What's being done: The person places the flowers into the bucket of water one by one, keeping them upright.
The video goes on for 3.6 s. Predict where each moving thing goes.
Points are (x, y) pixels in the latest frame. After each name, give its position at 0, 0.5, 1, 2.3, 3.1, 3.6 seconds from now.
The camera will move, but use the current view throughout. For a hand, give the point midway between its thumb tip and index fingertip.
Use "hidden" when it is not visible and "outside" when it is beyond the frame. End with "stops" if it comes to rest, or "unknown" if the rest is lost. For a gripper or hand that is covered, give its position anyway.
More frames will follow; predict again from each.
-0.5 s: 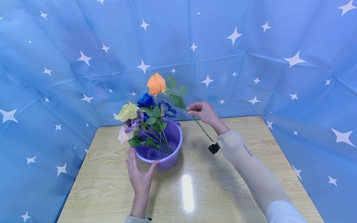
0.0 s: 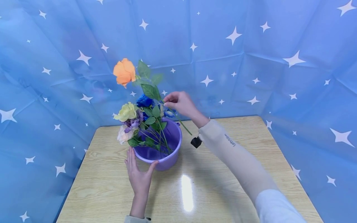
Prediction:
orange rose with green stem: (153, 93) (138, 92) (142, 113) (145, 124) stops
right hand: (168, 103) (152, 103) (154, 118) (156, 130) (161, 127) (167, 124)

